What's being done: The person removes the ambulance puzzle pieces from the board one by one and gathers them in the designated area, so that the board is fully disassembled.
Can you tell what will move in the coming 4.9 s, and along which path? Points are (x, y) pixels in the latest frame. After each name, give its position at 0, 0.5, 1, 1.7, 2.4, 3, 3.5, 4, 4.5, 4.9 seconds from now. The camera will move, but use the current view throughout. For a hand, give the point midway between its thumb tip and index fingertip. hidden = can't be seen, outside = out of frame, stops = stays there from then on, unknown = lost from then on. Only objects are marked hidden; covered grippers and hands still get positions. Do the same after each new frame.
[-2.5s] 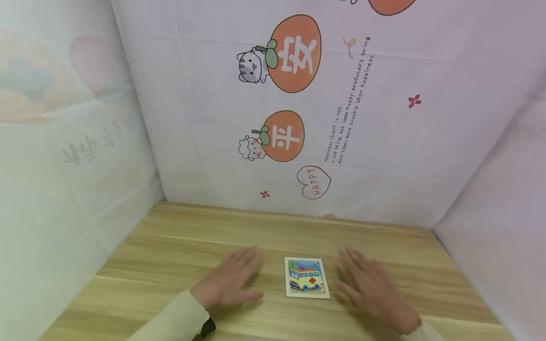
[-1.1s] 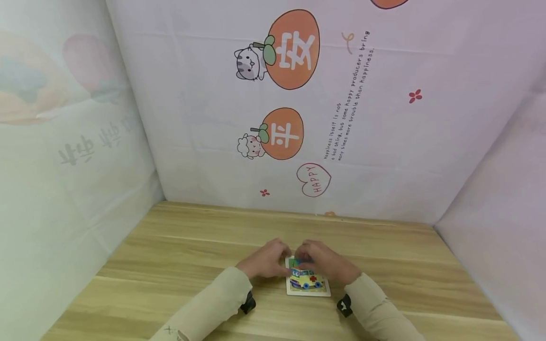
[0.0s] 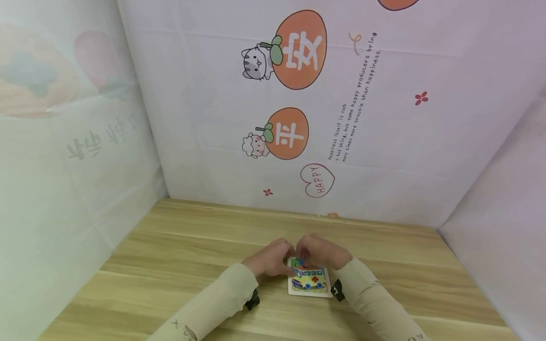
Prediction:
green tree puzzle piece: (296, 263) (296, 263) (295, 263) (295, 259) (332, 245) (341, 244) stops
right hand: (307, 262) (308, 262) (307, 262) (303, 252) (339, 238) (348, 240) (347, 241) (344, 242) (327, 255) (315, 264)

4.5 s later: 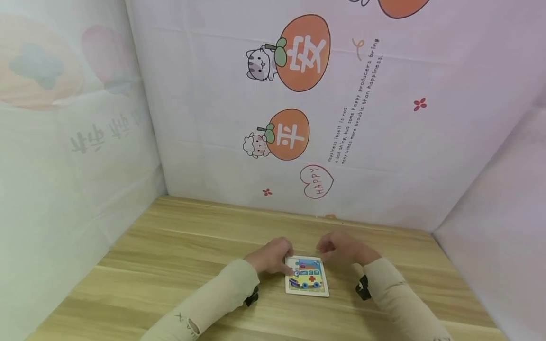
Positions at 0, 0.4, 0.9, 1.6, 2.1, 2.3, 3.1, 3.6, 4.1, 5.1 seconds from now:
blue puzzle piece with red siren: (305, 263) (305, 263) (304, 263) (304, 263) (304, 262) (304, 262) (305, 262) (303, 262) (306, 262) (321, 251)
left hand: (298, 265) (298, 265) (298, 265) (308, 267) stops
right hand: (325, 255) (314, 264) (313, 266) (314, 266) (315, 267) (315, 266) (315, 266) (313, 263) (313, 259) (329, 248)

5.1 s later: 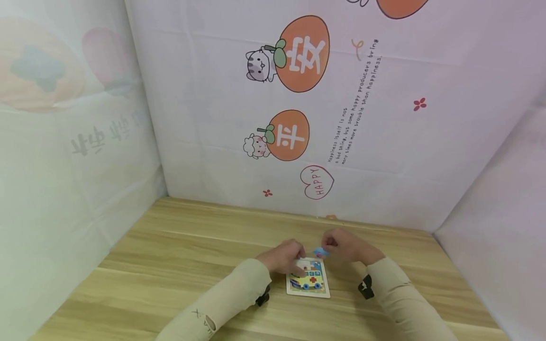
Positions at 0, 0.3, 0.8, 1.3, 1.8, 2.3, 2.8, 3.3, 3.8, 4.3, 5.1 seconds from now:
blue puzzle piece with red siren: (322, 252) (338, 249) (356, 243) (358, 246) stops
right hand: (329, 249) (345, 245) (364, 241) (365, 245) (363, 247) (361, 247) (348, 258) (327, 267) stops

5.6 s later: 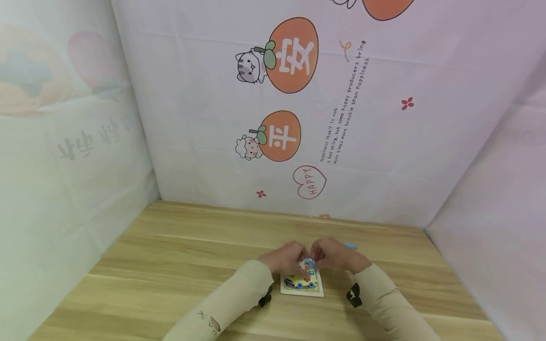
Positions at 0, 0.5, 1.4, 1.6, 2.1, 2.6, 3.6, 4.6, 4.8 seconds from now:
blue sky corner puzzle piece: (310, 264) (311, 265) (340, 243) (352, 241) (369, 245) stops
left hand: (314, 270) (314, 270) (315, 269) (315, 269) (315, 269) (315, 269) (314, 269) (294, 267) (295, 268)
right hand: (319, 265) (319, 259) (348, 239) (358, 237) (375, 242) (377, 242) (370, 243) (301, 265) (299, 274)

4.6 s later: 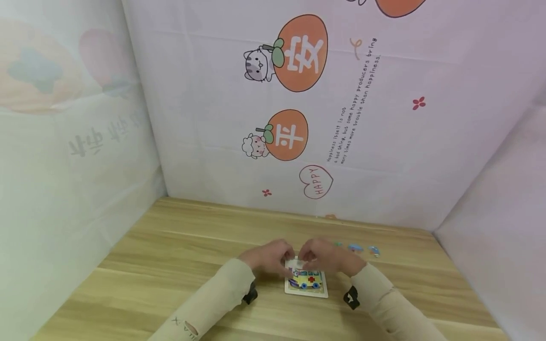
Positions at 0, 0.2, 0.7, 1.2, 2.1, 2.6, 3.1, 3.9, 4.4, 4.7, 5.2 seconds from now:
ambulance windshield puzzle piece: (295, 274) (295, 274) (297, 272) (294, 272) (295, 271) (296, 270) (312, 258) (342, 248) (343, 258) stops
right hand: (306, 265) (305, 274) (303, 277) (304, 277) (304, 271) (305, 269) (322, 258) (350, 247) (351, 257) (351, 258) (346, 258)

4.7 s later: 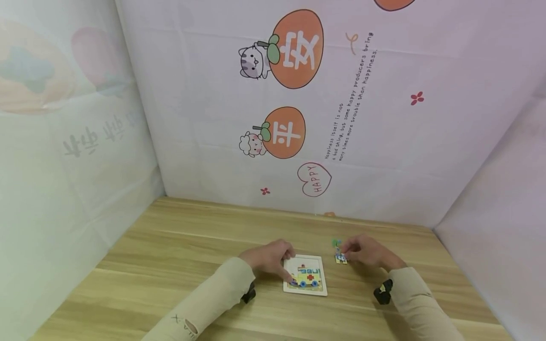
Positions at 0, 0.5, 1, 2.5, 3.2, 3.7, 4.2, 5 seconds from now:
yellow ambulance side window puzzle piece: (304, 273) (304, 273) (304, 273) (304, 272) (304, 272) (319, 264) (350, 257) (359, 259)
left hand: (299, 269) (299, 268) (302, 268) (309, 275) stops
right hand: (350, 256) (344, 256) (319, 266) (313, 271) (309, 264) (325, 254) (354, 248) (365, 251)

